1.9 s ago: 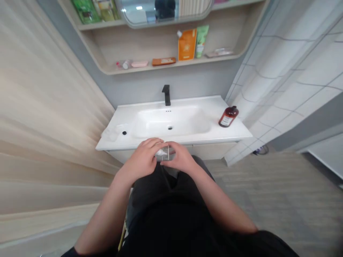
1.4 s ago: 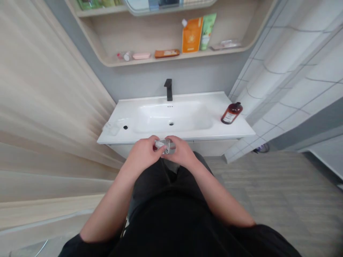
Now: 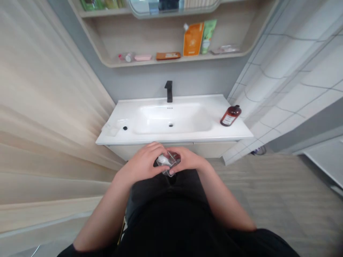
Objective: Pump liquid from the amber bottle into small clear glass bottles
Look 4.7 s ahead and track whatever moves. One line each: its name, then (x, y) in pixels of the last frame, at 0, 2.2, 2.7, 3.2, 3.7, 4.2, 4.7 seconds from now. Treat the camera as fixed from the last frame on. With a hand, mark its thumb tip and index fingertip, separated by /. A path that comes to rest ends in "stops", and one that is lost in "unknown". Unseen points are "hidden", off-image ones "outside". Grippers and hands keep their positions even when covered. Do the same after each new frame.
small clear glass pump bottle: (170, 161) (124, 111) stops
small clear glass bottle: (114, 131) (114, 131) (114, 131) (114, 131) (113, 125) (171, 153) (180, 155)
white pump head with tube: (107, 128) hidden (100, 122) (108, 123) (110, 122) (167, 150) (176, 152)
left hand: (168, 166)/(170, 160) (117, 115)/(113, 114) (100, 118)/(96, 120) (110, 120)/(106, 123) (119, 130)/(113, 120) (171, 159)/(174, 145) (174, 154)/(178, 153)
right hand: (169, 175)/(162, 156) (175, 126)/(175, 125) (176, 126)/(176, 126) (176, 126)/(176, 126) (175, 126)/(175, 125) (161, 170)/(163, 139) (170, 171)/(175, 135)

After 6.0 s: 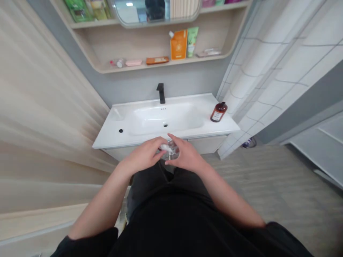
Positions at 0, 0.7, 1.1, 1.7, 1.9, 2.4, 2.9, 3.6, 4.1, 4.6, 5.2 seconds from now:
small clear glass bottle: (171, 151) (171, 151) (170, 159) (165, 157) (162, 157) (162, 159) (159, 160) (127, 142) (105, 135) stops
white pump head with tube: (166, 148) (166, 145) (164, 153) (158, 149) (155, 150) (155, 153) (152, 154) (121, 139) (100, 132) stops
left hand: (162, 152)/(168, 145) (164, 151)/(167, 137) (169, 158)/(166, 155) (164, 153)/(163, 153) (162, 153)/(162, 153) (162, 156)/(160, 157) (159, 154)/(158, 159) (128, 143)/(121, 137) (110, 136)/(96, 134) (124, 129)/(122, 121) (125, 131)/(126, 130)
right hand: (165, 164)/(166, 133) (165, 166)/(167, 133) (167, 176)/(162, 142) (159, 173)/(158, 140) (159, 174)/(154, 145) (160, 176)/(153, 154) (159, 176)/(150, 156) (147, 158)/(148, 132) (190, 132)/(192, 129) (217, 117)/(237, 107) (211, 112)/(222, 108)

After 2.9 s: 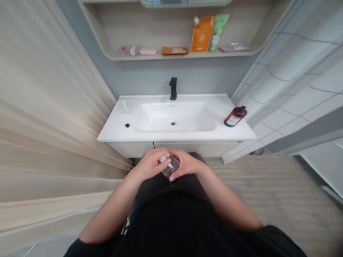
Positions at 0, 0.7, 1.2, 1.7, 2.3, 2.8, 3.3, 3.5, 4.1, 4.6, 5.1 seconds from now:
amber bottle with white label: (235, 116) (235, 116) (235, 116) (235, 116) (235, 116) (197, 137) (181, 152) (181, 153) (180, 154) (179, 158) (178, 163)
small black screw cap: (127, 125) (127, 125) (127, 125) (129, 124) (131, 124) (167, 130) (183, 145) (184, 148) (178, 149) (177, 146) (174, 152)
small clear glass bottle: (170, 166) (134, 140) (111, 129) stops
white pump head with tube: (164, 159) (129, 137) (106, 125) stops
left hand: (170, 159)/(168, 163) (136, 141)/(128, 134) (115, 130)/(101, 127) (131, 124)/(129, 116) (131, 126)/(133, 125) (172, 133)/(163, 130) (185, 148)/(177, 142) (187, 150)/(179, 148) (184, 149)/(183, 141) (177, 151)/(172, 133) (182, 152)/(177, 142)
right hand: (169, 184)/(159, 159) (155, 160)/(158, 131) (203, 136)/(204, 133) (234, 122)/(258, 113) (226, 116)/(239, 112) (188, 141)/(199, 125) (170, 164)/(178, 140) (169, 163)/(179, 142) (169, 163)/(178, 142) (169, 170)/(175, 143) (171, 176)/(171, 149)

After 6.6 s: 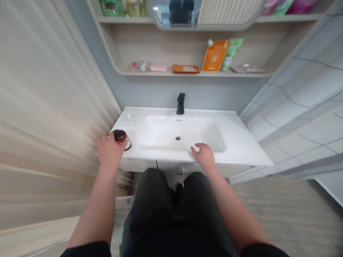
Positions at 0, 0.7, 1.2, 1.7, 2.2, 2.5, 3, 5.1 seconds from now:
small clear glass bottle: (112, 145) (112, 145) (112, 145) (110, 141) (167, 169) (186, 188) (188, 189) (242, 152)
white pump head with tube: (106, 139) (106, 139) (106, 139) (107, 137) (162, 162) (181, 180) (187, 190) (99, 154)
left hand: (126, 141)/(115, 135) (152, 148)/(150, 154) (144, 149)/(147, 150) (115, 145)/(105, 139) (165, 176)/(162, 161) (182, 185)/(185, 172) (194, 195)/(186, 162) (104, 153)/(99, 153)
right hand: (193, 147)/(195, 146) (197, 149)/(195, 149) (197, 149)/(195, 148) (197, 149)/(195, 148) (171, 184)/(170, 156) (186, 208)/(178, 171) (179, 210)/(183, 173) (232, 151)/(249, 152)

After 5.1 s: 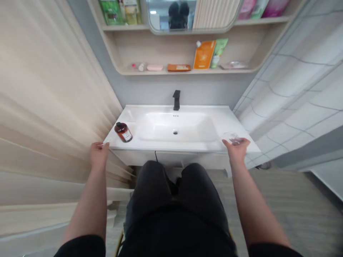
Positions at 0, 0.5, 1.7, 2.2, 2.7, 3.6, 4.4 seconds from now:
amber bottle with white label: (124, 132) (124, 132) (122, 132) (151, 142) (183, 176) (181, 179) (181, 174)
small black screw cap: (118, 125) (118, 125) (117, 125) (146, 136) (183, 169) (180, 175) hidden
small clear glass bottle: (232, 139) (231, 132) stops
white pump head with tube: (104, 145) (112, 136) hidden (119, 138) stops
left hand: (108, 143)/(104, 144) (117, 139)/(111, 137) (128, 130)/(114, 122) (155, 142)/(147, 131) (185, 169)/(189, 163) (185, 179)/(192, 166) (138, 135)/(139, 138)
right hand: (223, 139)/(239, 139) (223, 132)/(238, 131) (213, 148)/(217, 144) (172, 165)/(175, 145) (174, 188)/(175, 161) (171, 191)/(173, 166) (174, 186)/(177, 165)

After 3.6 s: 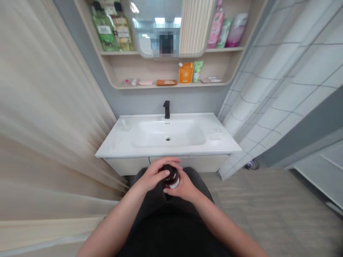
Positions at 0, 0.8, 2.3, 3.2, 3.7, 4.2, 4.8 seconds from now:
amber bottle with white label: (171, 177) (172, 174) (167, 162) (133, 146) (116, 139) (116, 139) (144, 131)
small black screw cap: (168, 168) hidden (125, 137) stops
small clear glass bottle: (217, 135) (217, 135) (217, 135) (217, 135) (217, 135) (217, 134) (177, 134)
left hand: (173, 173)/(180, 163) (132, 141)/(133, 144) (167, 171)/(156, 147) (138, 148)/(128, 138) (122, 139)/(110, 135) (124, 140)/(111, 137) (150, 134)/(143, 126)
right hand: (164, 190)/(165, 167) (166, 185)/(169, 166) (159, 174)/(164, 153) (171, 161)/(173, 149) (216, 147)/(222, 145) (208, 133)/(224, 129) (175, 136)/(180, 129)

